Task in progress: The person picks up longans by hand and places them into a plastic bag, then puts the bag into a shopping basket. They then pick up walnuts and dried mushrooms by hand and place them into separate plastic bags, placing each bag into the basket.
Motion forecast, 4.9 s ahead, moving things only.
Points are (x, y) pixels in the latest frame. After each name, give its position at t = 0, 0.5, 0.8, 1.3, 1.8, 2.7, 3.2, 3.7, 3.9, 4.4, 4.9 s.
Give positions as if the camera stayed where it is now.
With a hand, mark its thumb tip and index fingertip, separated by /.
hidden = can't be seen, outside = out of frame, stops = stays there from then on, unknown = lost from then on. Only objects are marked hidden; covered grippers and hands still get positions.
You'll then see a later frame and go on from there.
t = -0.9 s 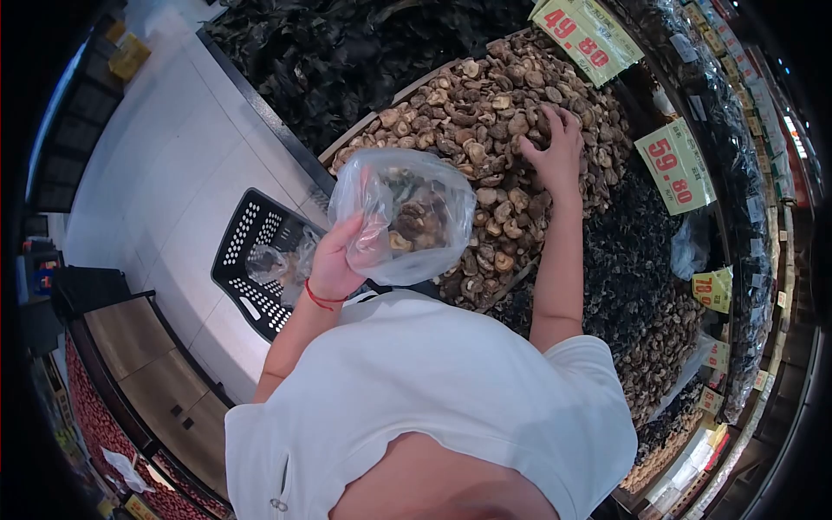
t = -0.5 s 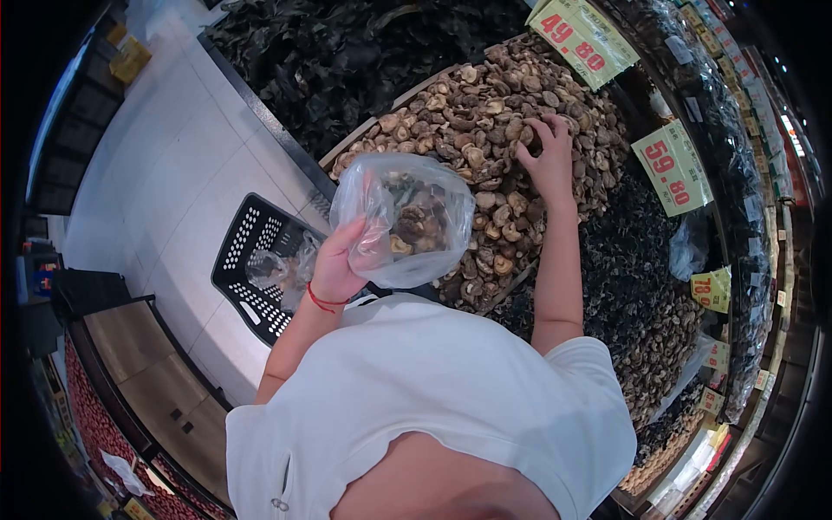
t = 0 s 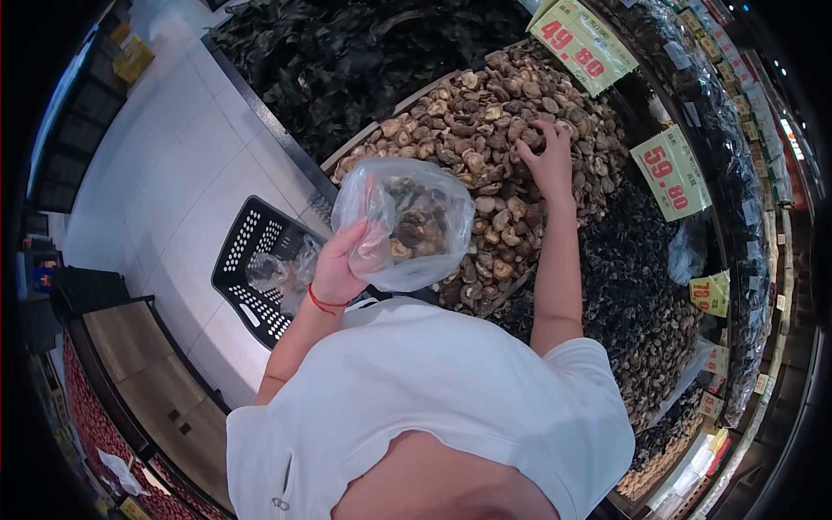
brown dried mushroom: (532, 136) (549, 142) (504, 165) (426, 206) (430, 206) stops
brown dried mushroom: hidden hidden hidden hidden hidden (557, 161) (559, 165) (562, 164) (550, 166) (570, 165) (460, 187)
left hand: (359, 221)/(377, 201) (360, 221)/(375, 195) (362, 221)/(377, 192) (359, 219)/(374, 220) (367, 219)/(382, 203) (365, 223)/(380, 209) (366, 222)/(380, 203) (366, 223)/(380, 196) (368, 223)/(383, 197) stops
right hand: (522, 144)/(539, 124) (538, 142)/(549, 129) (489, 172)/(494, 153) (505, 173)/(516, 148) (540, 167)/(577, 148) (544, 162)/(564, 150) (544, 161)/(560, 154) (547, 162)/(561, 155) (541, 167)/(559, 154) (579, 154)/(584, 148) (473, 198)/(473, 181)

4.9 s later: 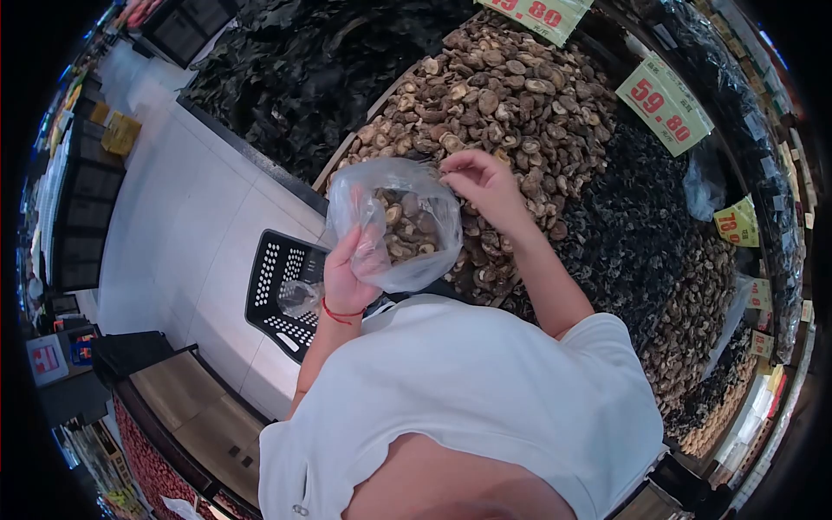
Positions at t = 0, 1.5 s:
right hand: (452, 180)/(449, 164) (537, 132)/(542, 126)

